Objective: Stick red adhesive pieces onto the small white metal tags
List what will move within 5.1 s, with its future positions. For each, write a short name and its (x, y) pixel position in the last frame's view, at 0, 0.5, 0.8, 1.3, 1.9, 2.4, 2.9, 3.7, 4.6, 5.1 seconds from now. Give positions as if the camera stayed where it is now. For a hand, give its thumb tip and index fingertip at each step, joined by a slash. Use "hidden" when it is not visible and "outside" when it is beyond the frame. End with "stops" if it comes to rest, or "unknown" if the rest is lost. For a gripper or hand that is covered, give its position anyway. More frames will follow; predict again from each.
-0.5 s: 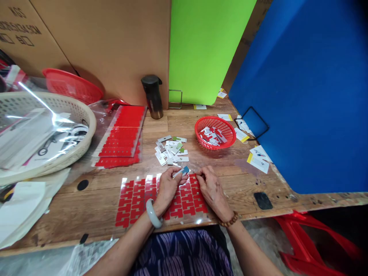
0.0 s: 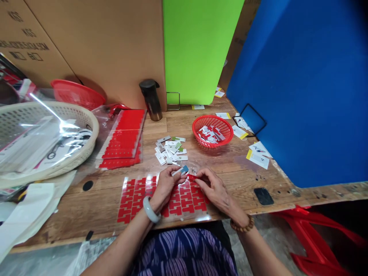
small white metal tag: (181, 171) (178, 188) (179, 190) (179, 191) (178, 190) (177, 191) (176, 189) (175, 192) (175, 194) (182, 183)
red adhesive piece: (193, 178) (186, 188) (184, 190) (185, 191) (183, 191) (183, 191) (182, 191) (182, 193) (184, 187) (186, 183)
left hand: (185, 172)/(182, 169) (181, 194)/(181, 183) (185, 197)/(184, 185) (187, 197)/(185, 185) (186, 191)/(182, 185) (185, 192)/(180, 186) (183, 190)/(179, 184) (183, 194)/(179, 188) (184, 195)/(179, 189) (181, 188)/(175, 180)
right hand: (198, 180)/(197, 180) (192, 185)/(193, 186) (192, 189)/(192, 192) (192, 190)/(192, 192) (189, 190)/(189, 193) (190, 189)/(188, 192) (188, 189)/(188, 191) (188, 189)/(187, 192) (184, 189)/(184, 192) (191, 181)/(192, 183)

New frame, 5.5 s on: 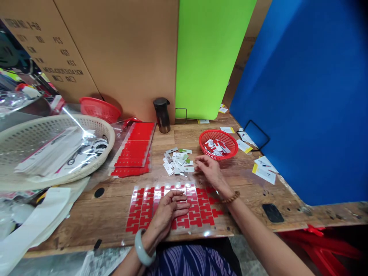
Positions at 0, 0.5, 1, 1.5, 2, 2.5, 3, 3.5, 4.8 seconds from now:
small white metal tag: hidden hidden (185, 195) (192, 208) (194, 215) (190, 191) (192, 186) (191, 185) (190, 200)
red adhesive piece: hidden hidden hidden hidden hidden hidden (202, 192) (205, 192) (199, 202)
left hand: (182, 204)/(181, 194) (179, 198)/(177, 192) (189, 197)/(186, 198) (194, 205)/(192, 205) (198, 214)/(193, 213) (193, 192)/(187, 190) (195, 187)/(191, 184) (195, 187)/(192, 184) (192, 207)/(191, 196)
right hand: (197, 160)/(194, 158) (189, 160)/(186, 160) (191, 193)/(191, 192) (200, 212)/(197, 206) (202, 226)/(199, 207) (208, 195)/(205, 197) (208, 194)/(203, 197) (208, 195)/(204, 189) (205, 200)/(205, 204)

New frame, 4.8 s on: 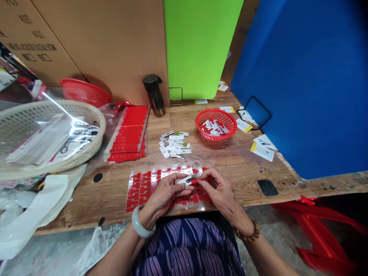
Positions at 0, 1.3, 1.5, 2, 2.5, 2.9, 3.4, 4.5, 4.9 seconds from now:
clear sheet of red adhesive pieces: (168, 189) (168, 189) (168, 189) (168, 189) (168, 189) (168, 189) (168, 189) (168, 189) (176, 189)
small white metal tag: (186, 180) (186, 185) (186, 184) (184, 183) (184, 185) (183, 186) (182, 187) (203, 138) hidden
red adhesive piece: (194, 181) (191, 185) (191, 185) (189, 184) (190, 185) (190, 186) (190, 187) (207, 141) hidden
left hand: (188, 186)/(188, 176) (192, 189)/(191, 180) (192, 187)/(191, 180) (192, 185)/(187, 179) (191, 187)/(186, 181) (193, 187)/(188, 182) (190, 188)/(185, 182) (186, 180)/(182, 176) (194, 178)/(189, 174)
right hand: (200, 179)/(201, 183) (198, 184)/(197, 187) (198, 184)/(196, 187) (196, 186)/(194, 190) (199, 185)/(196, 187) (197, 184)/(196, 187) (199, 182)/(200, 171) (210, 148)/(211, 147) (186, 147)/(184, 145)

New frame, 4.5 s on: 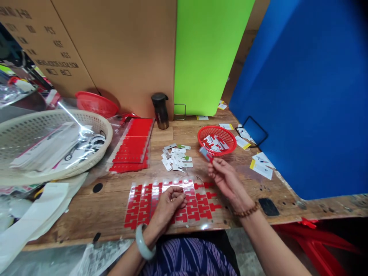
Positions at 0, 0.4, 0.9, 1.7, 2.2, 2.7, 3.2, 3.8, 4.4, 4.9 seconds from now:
clear sheet of red adhesive pieces: (170, 205) (178, 204) (177, 204) (179, 204) (179, 204) (177, 206) (176, 205) (177, 205) stops
small white metal tag: hidden hidden hidden (196, 200) (195, 197) (199, 189) (199, 189) (200, 189) (191, 198) (192, 200)
red adhesive piece: hidden hidden hidden hidden hidden hidden (210, 196) (210, 206) (197, 200) (197, 200)
left hand: (188, 195)/(183, 191) (196, 193)/(191, 189) (195, 193)/(190, 189) (200, 198)/(195, 197) (199, 198)/(193, 194) (203, 192)/(199, 187) (201, 191)/(200, 187) (202, 191)/(201, 186) (196, 206)/(193, 193) (199, 207)/(195, 195)
right hand: (212, 164)/(213, 163) (188, 161)/(187, 159) (193, 159)/(193, 159) (202, 203)/(199, 197) (218, 198)/(216, 192) (216, 198)/(212, 200) (217, 200)/(211, 199) (216, 207)/(215, 210) (204, 199)/(205, 202) (204, 199)/(203, 202)

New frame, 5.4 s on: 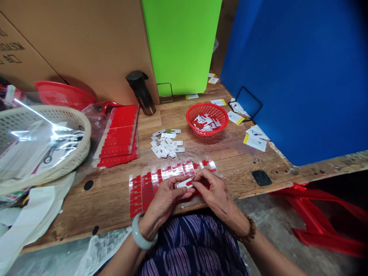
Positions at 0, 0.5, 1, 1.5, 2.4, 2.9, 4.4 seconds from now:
left hand: (192, 189)/(188, 179) (191, 185)/(185, 177) (192, 185)/(185, 178) (191, 187)/(185, 179) (187, 187)/(183, 179) (190, 189)/(186, 182) (178, 169)/(177, 168)
right hand: (196, 181)/(195, 185) (194, 184)/(193, 188) (197, 181)/(194, 184) (197, 180)/(195, 184) (193, 178)/(194, 168) (189, 187)/(191, 184) (177, 163)/(179, 168)

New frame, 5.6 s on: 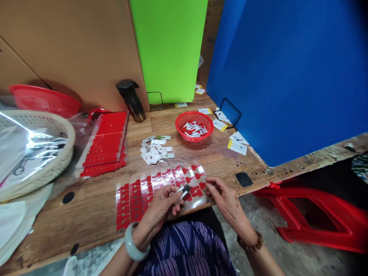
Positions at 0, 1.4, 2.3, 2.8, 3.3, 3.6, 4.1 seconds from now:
small white metal tag: (183, 191) (186, 183) (186, 182) (179, 189) (175, 193) (176, 194) (178, 195)
red adhesive piece: hidden (196, 190) (198, 202) (187, 187) (179, 192) (181, 193) (182, 194)
left hand: (186, 191)/(183, 197) (192, 182)/(188, 181) (190, 184)/(187, 180) (183, 196)/(181, 185) (180, 198)/(180, 188) (181, 199)/(181, 188) (184, 200)/(182, 189)
right hand: (207, 185)/(204, 182) (203, 192)/(199, 191) (205, 202)/(205, 203) (194, 185)/(195, 188) (186, 189)/(185, 191) (188, 191)/(186, 193) (189, 191)/(188, 195)

